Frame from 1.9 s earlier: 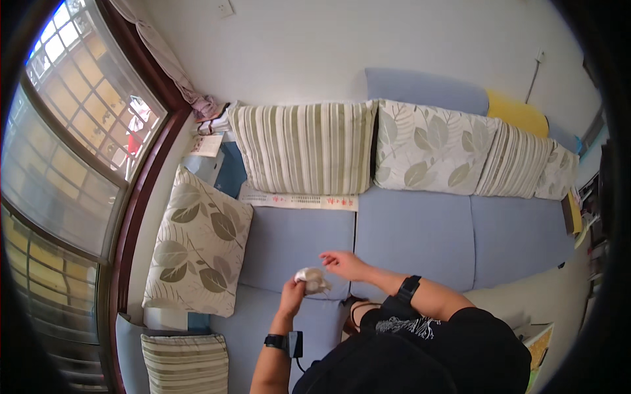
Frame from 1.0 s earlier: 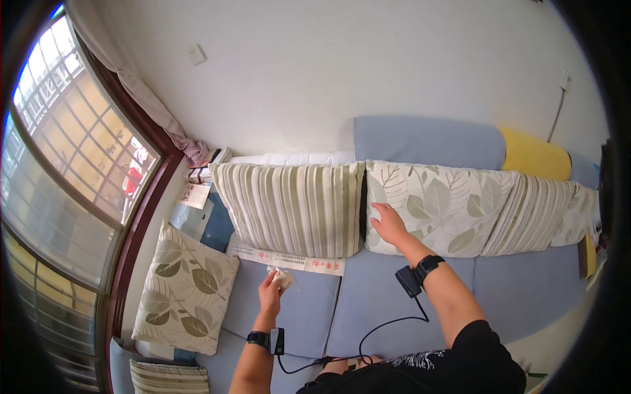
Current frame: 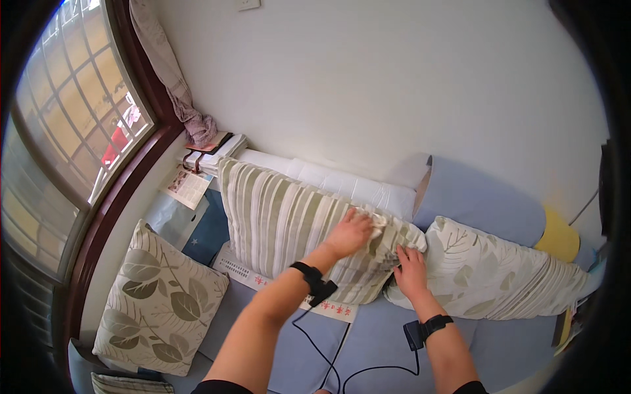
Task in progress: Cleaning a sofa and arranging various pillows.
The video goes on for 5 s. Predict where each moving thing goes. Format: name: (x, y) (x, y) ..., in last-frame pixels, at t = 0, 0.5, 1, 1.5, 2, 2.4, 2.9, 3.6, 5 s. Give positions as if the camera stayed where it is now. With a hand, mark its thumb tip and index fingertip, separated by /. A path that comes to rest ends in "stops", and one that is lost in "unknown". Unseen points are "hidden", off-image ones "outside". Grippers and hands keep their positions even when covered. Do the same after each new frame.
white cleaning cloth: (374, 222) (201, 172) (364, 272) (227, 253) (247, 202) hidden hidden hidden (255, 244)
green and white striped pillow: (311, 234) (312, 235) (309, 233) (311, 234) (309, 239) (290, 279) (283, 313) (281, 320) (275, 321)
left hand: (362, 236)/(370, 226) (214, 180)/(210, 169) (360, 283)/(367, 274) (222, 249)/(223, 243) (265, 204)/(275, 183) (235, 281)/(236, 271) (225, 343)/(224, 338) (235, 350)/(233, 347) (248, 227)/(240, 216)
right hand: (395, 270)/(398, 247) (391, 279)/(394, 257) (407, 256)/(411, 230) (406, 245)/(415, 223) (404, 279)/(408, 264) (395, 330)/(411, 303) (384, 364)/(375, 345) (368, 379)/(360, 363) (302, 316)/(303, 300)

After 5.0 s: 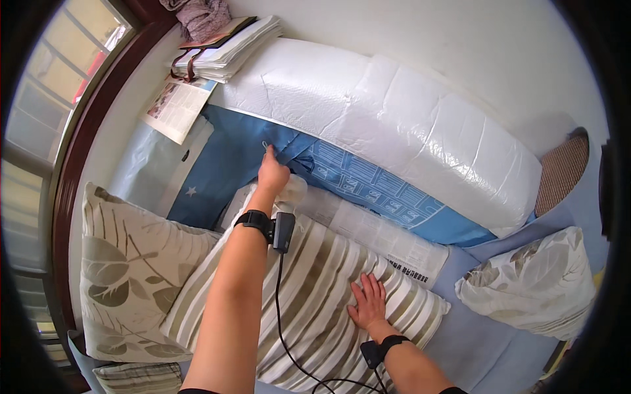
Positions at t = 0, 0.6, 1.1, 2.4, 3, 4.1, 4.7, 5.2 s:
white cleaning cloth: (290, 190) (296, 192) (296, 188) (298, 203) (342, 241) (228, 335) (226, 334) (251, 193)
green and white striped pillow: (306, 300) (306, 300) (306, 300) (306, 300) (306, 300) (317, 292) (319, 306) (392, 269)
left hand: (280, 164)/(267, 146) (291, 174)/(290, 170) (284, 172)/(285, 173) (302, 188)/(297, 187) (344, 224)/(351, 216) (209, 325)/(215, 328) (192, 317)/(201, 320) (213, 172)/(232, 177)
right hand: (348, 306)/(353, 283) (347, 308)/(352, 285) (335, 310)/(338, 286) unknown

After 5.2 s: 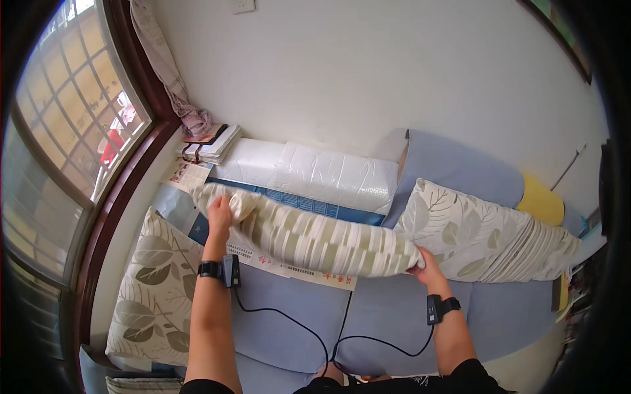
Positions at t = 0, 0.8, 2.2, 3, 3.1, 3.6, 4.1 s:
white cleaning cloth: (240, 206) (302, 235) (422, 154) (425, 143) (425, 142) (467, 158) (343, 166)
green and white striped pillow: (311, 239) (327, 206) stops
left hand: (225, 198)/(231, 202) (297, 223)/(297, 205) (428, 141)/(429, 133) (439, 149)/(431, 136) (440, 150)/(432, 137) (479, 163)/(476, 157) (355, 154)/(349, 155)
right hand: (416, 245)/(408, 245) (427, 230)/(436, 218) (503, 211)/(505, 201) (505, 179)/(509, 170) (503, 172)/(506, 166) stops

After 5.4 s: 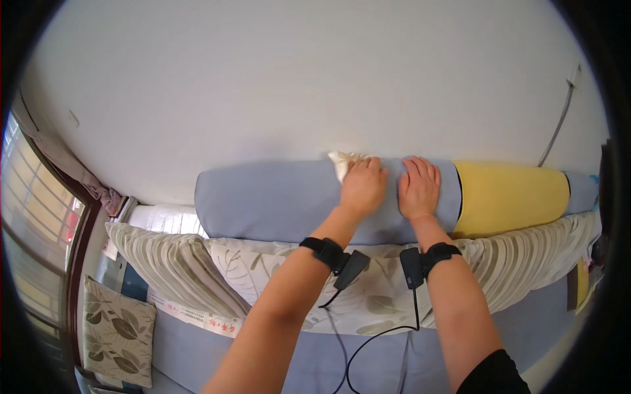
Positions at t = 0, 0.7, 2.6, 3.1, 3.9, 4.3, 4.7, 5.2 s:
white cleaning cloth: (347, 165) (350, 180) (512, 165) (467, 173) (476, 170) stops
left hand: (377, 168)/(372, 164) (292, 167)/(290, 163) (287, 169)/(287, 165) (276, 169)/(277, 164) (276, 168)/(277, 164) (278, 161)/(274, 160) (438, 176)/(437, 162) (463, 162)/(456, 149)
right hand: (406, 175)/(409, 163) (402, 174)/(405, 161) (515, 169)/(515, 168) (483, 180)/(482, 173) (482, 184)/(478, 169) (482, 178)/(479, 164) (481, 180)/(479, 167) (475, 180)/(473, 167)

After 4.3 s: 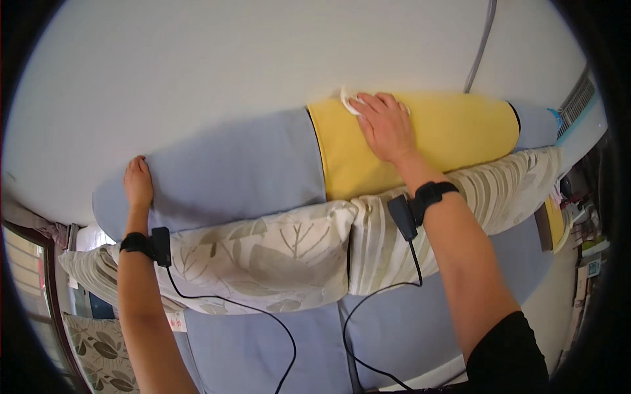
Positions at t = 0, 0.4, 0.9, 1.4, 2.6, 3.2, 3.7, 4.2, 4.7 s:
white cleaning cloth: (357, 102) (357, 105) (361, 104) (451, 98) hidden (451, 111) (476, 102) (406, 137) (423, 108)
left hand: (140, 160)/(141, 159) (289, 130)/(289, 113) (331, 104)/(321, 91) (315, 112)/(310, 102) (317, 110)/(314, 102) (313, 111)/(310, 102) (315, 109)/(312, 101) (320, 110)/(318, 101) (325, 108)/(322, 99)
right hand: (362, 118)/(354, 102) (362, 120)/(355, 105) (351, 123)/(347, 107) (466, 112)/(460, 103) (511, 141)/(508, 126) (463, 120)/(458, 106) (484, 107)/(481, 98) (428, 148)/(419, 133) (434, 126)/(430, 109)

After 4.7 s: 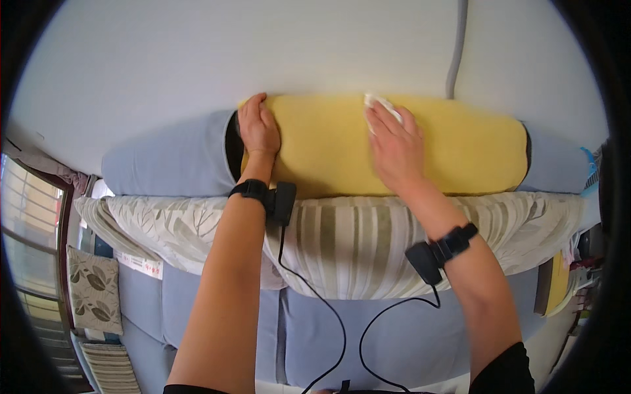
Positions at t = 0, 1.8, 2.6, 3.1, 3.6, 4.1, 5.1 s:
white cleaning cloth: (381, 109) (292, 341) (240, 383) (281, 336) (278, 327) (297, 317) (325, 310)
white leaf-patterned pillow: (177, 234) (196, 316) (157, 331) (155, 330) (166, 322) stops
blue sofa seat cover: (222, 330) (222, 330) (222, 330) (222, 330) (229, 291) (220, 293) (221, 292)
left hand: (262, 106)/(264, 96) (177, 331)/(178, 327) (142, 349)/(143, 342) (193, 325)/(189, 314) (273, 305)/(279, 297) (247, 274)/(248, 267) (293, 260)/(287, 236)
right hand: (382, 133)/(380, 111) (286, 321)/(284, 321) (227, 369)/(235, 367) (274, 328)/(283, 328) (277, 320)/(283, 315) (300, 317)/(303, 310) (327, 307)/(332, 302)

